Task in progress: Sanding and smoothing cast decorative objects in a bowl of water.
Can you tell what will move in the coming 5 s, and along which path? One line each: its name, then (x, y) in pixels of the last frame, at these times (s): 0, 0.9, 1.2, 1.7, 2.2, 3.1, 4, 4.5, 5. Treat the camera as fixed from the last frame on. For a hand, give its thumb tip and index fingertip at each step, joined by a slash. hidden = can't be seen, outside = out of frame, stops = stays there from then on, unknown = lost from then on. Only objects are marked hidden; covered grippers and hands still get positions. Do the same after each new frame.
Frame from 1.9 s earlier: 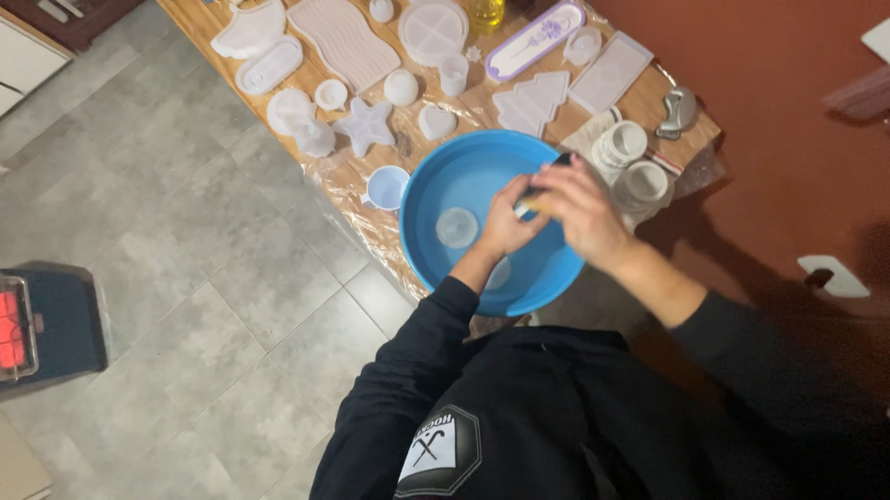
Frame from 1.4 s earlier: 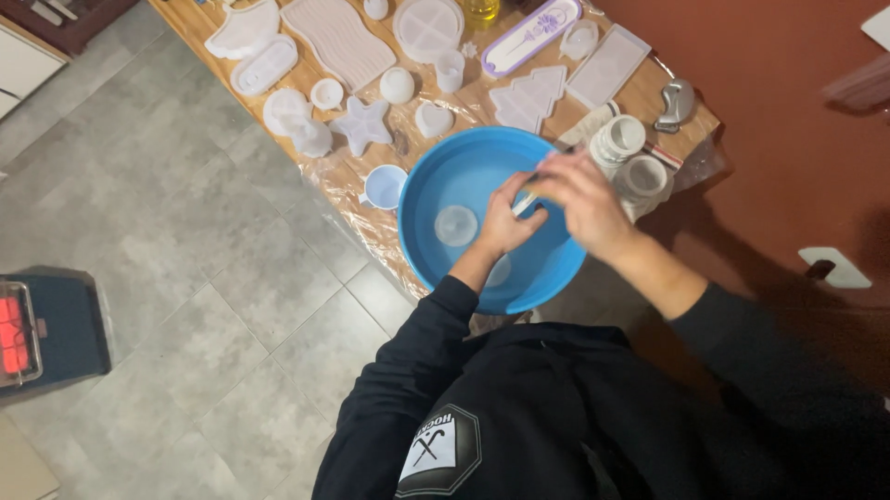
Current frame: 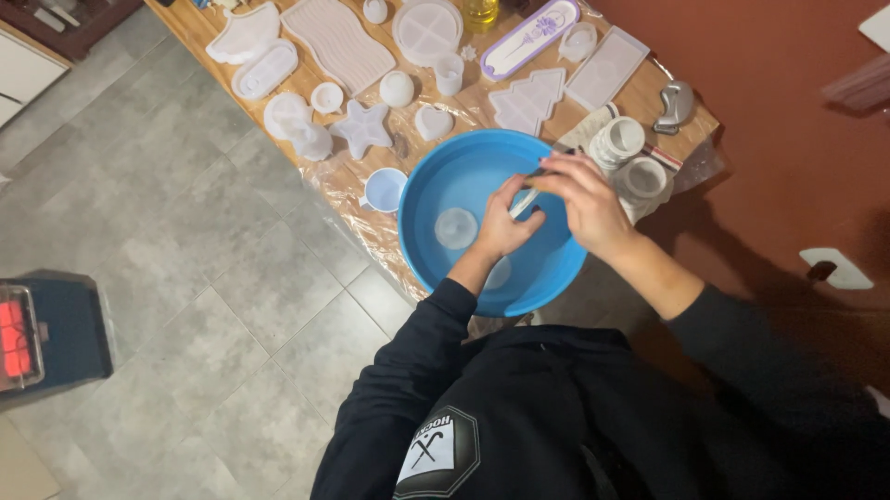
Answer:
round white-grey marbled cast piece: (523, 203) (523, 204) (523, 201) (522, 203) (514, 213) (520, 201) (505, 198) (499, 197) (498, 201)
black and tan sandpaper piece: (545, 175) (545, 175) (546, 175) (541, 178) (538, 185) (542, 169) (514, 161) (514, 166) (511, 172)
left hand: (540, 212)/(535, 181) (540, 211)/(536, 176) (540, 210)/(537, 178) (539, 211)/(533, 177) (546, 209)/(537, 177) (547, 204)/(536, 169) (528, 197)/(506, 163) stops
right hand: (552, 198)/(532, 191) (557, 199)/(532, 191) (560, 190)/(534, 183) (559, 187)/(537, 177) (551, 201)/(525, 193) (545, 195)/(529, 187) (527, 198)/(518, 196) (520, 205)/(513, 199) (521, 209)/(508, 204)

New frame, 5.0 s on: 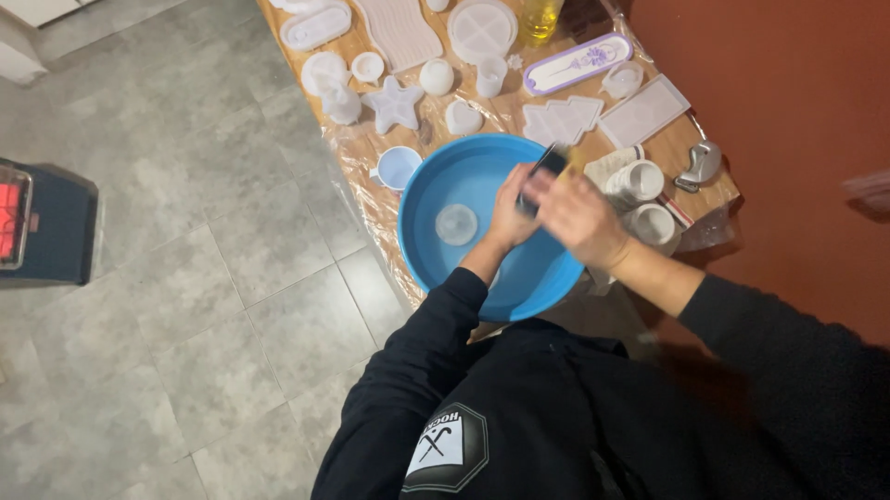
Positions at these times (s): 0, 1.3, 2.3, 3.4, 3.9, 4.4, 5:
round white-grey marbled cast piece: (521, 207) hidden (531, 192) (532, 199) (526, 194) (516, 169) (524, 193)
black and tan sandpaper piece: (545, 178) (550, 179) (613, 138) (583, 173) (570, 179) (572, 157) (543, 172)
left hand: (549, 207)/(538, 166) (554, 208)/(545, 169) (540, 208)/(542, 171) (543, 222)/(541, 202) (551, 214)/(517, 161) (548, 188)/(506, 142) (549, 213)/(517, 162)
right hand: (546, 217)/(535, 208) (554, 209)/(544, 204) (635, 139)/(632, 108) (569, 189)/(572, 171) (554, 190)/(558, 170) (570, 163)/(564, 153) (555, 193)/(532, 162)

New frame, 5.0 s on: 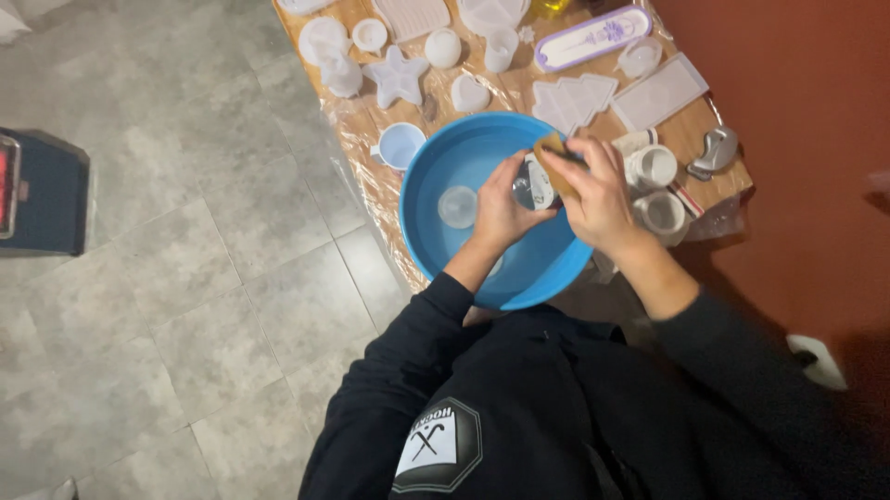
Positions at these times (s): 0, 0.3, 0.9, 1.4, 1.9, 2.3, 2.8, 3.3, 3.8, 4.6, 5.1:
round white-grey marbled cast piece: (534, 183) (537, 192) (532, 189) (539, 193) (520, 188) (511, 191) stops
black and tan sandpaper piece: (556, 164) (559, 176) (562, 178) (573, 190) (551, 197) (540, 198) (533, 209) (543, 177) stops
left hand: (559, 205)/(529, 149) (558, 216)/(535, 158) (554, 214)/(535, 156) (556, 220)/(541, 158) (537, 204)/(532, 161) (533, 207)/(526, 166) (527, 202)/(520, 166) (522, 207)/(518, 167) stops
right hand: (567, 186)/(545, 152) (564, 191)/(547, 162) (561, 200)/(548, 164) (577, 206)/(561, 177) (558, 214)/(534, 187) (543, 201)/(523, 185) (530, 211)/(516, 198) (540, 188)/(527, 169) stops

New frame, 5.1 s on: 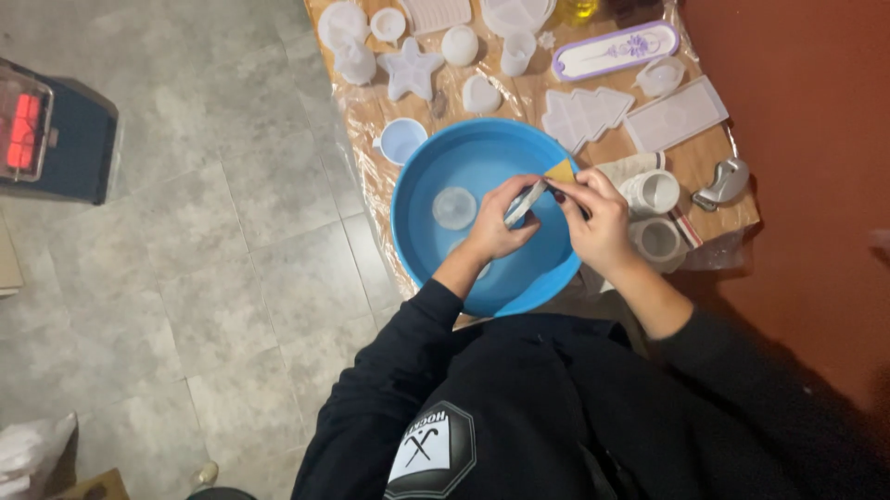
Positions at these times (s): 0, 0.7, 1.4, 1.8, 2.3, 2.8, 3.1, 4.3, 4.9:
black and tan sandpaper piece: (565, 183) (569, 189) (566, 193) (566, 188) (549, 182) (548, 181) (549, 197) (552, 205) (553, 205)
left hand: (536, 219)/(540, 179) (536, 223)/(529, 151) (535, 222)/(535, 157) (537, 220)/(544, 173) (539, 223)/(542, 182) (538, 222)/(529, 158) (542, 225)/(531, 156) (547, 224)/(531, 155) (549, 223)/(526, 150)
right hand: (559, 195)/(551, 179) (561, 193)/(559, 194) (558, 199)/(554, 194) (566, 208)/(554, 179) (558, 197)/(548, 174) (562, 208)/(550, 176) (566, 220)/(546, 186) stops

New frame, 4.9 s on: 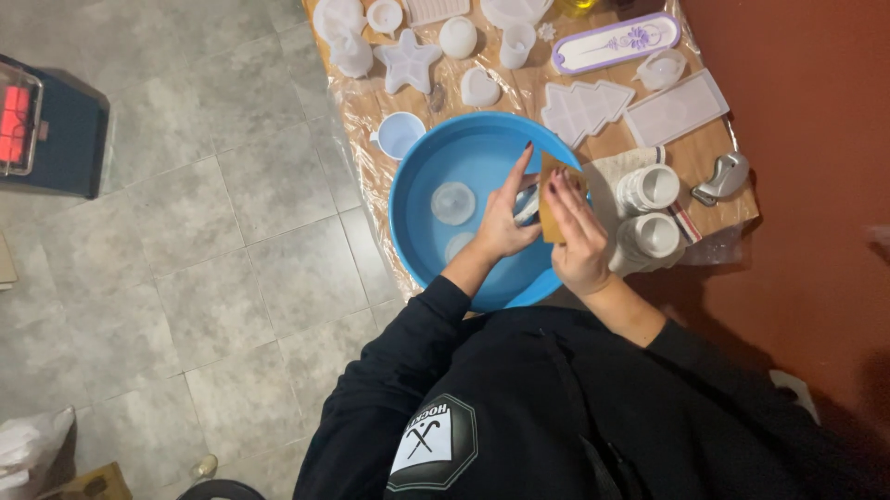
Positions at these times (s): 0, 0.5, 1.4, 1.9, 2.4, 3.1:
black and tan sandpaper piece: (555, 199) (553, 180) (545, 181) (552, 184) stops
left hand: (550, 217)/(527, 143) (545, 217)/(529, 144) (539, 209)/(507, 159) stops
right hand: (567, 218)/(551, 184) (566, 211)/(557, 174) (551, 194)/(535, 171) (561, 188)/(544, 169) (567, 189)/(552, 177) (566, 189)/(554, 176)

